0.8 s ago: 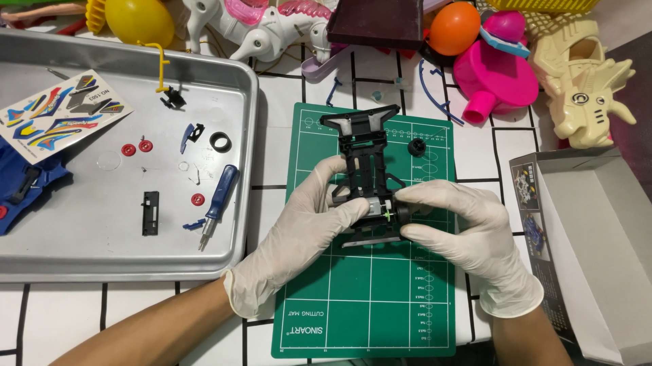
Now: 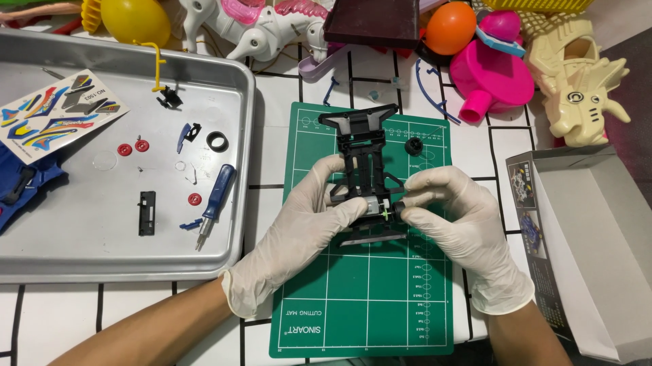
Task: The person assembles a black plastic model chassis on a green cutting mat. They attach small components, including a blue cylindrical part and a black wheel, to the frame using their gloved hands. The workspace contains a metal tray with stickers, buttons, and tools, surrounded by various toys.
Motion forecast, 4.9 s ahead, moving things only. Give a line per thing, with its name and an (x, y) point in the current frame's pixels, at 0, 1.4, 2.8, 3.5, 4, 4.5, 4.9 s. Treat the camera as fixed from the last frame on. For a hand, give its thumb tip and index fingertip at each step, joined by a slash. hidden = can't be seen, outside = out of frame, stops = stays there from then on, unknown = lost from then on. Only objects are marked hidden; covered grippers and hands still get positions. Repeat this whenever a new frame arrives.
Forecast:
black model car chassis: (365, 175) (359, 174) (358, 161) (357, 165) (404, 151) (425, 131) (417, 127)
small black wheel: (171, 97) (171, 97) (171, 97) (171, 97) (171, 97) (171, 97) (150, 68)
left hand: (366, 203)/(366, 164) (368, 197)/(377, 165) (373, 201)/(363, 173) (379, 206)/(364, 175) (382, 259)/(392, 209) (119, 102)/(120, 85) (141, 89)/(146, 71)
right hand: (404, 214)/(410, 185) (431, 190)/(412, 158) (383, 221)/(395, 186) (390, 206)/(399, 183) (432, 189)/(434, 173) (451, 182)/(459, 167) (444, 171)/(450, 159)

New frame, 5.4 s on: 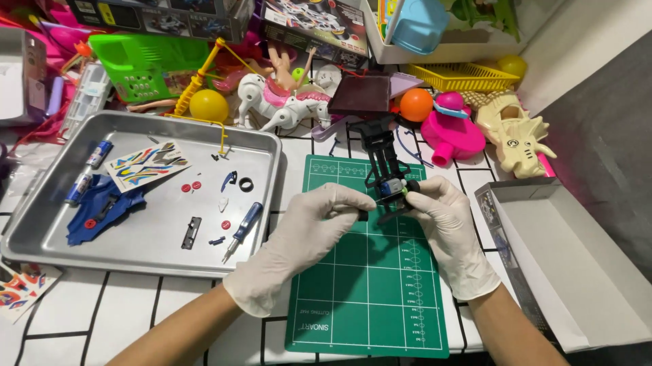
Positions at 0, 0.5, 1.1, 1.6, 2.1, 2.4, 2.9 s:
black model car chassis: (385, 169) (397, 164) (380, 172) (378, 173) (381, 172) (380, 172) (374, 178)
small black wheel: (362, 215) (362, 198) (362, 211) (361, 210) (360, 210) (359, 212) (357, 215)
left hand: (352, 212)/(371, 199) (352, 199)/(366, 191) (357, 218)/(363, 204) (364, 220)/(363, 203) (365, 219)/(363, 202) (361, 212)/(361, 201) (355, 217)/(360, 207)
right hand: (407, 193)/(413, 186) (416, 199)/(428, 188) (408, 213)/(422, 199) (408, 210)/(420, 201) (408, 211)/(422, 201) (407, 211)/(421, 200) (405, 210)/(413, 198)

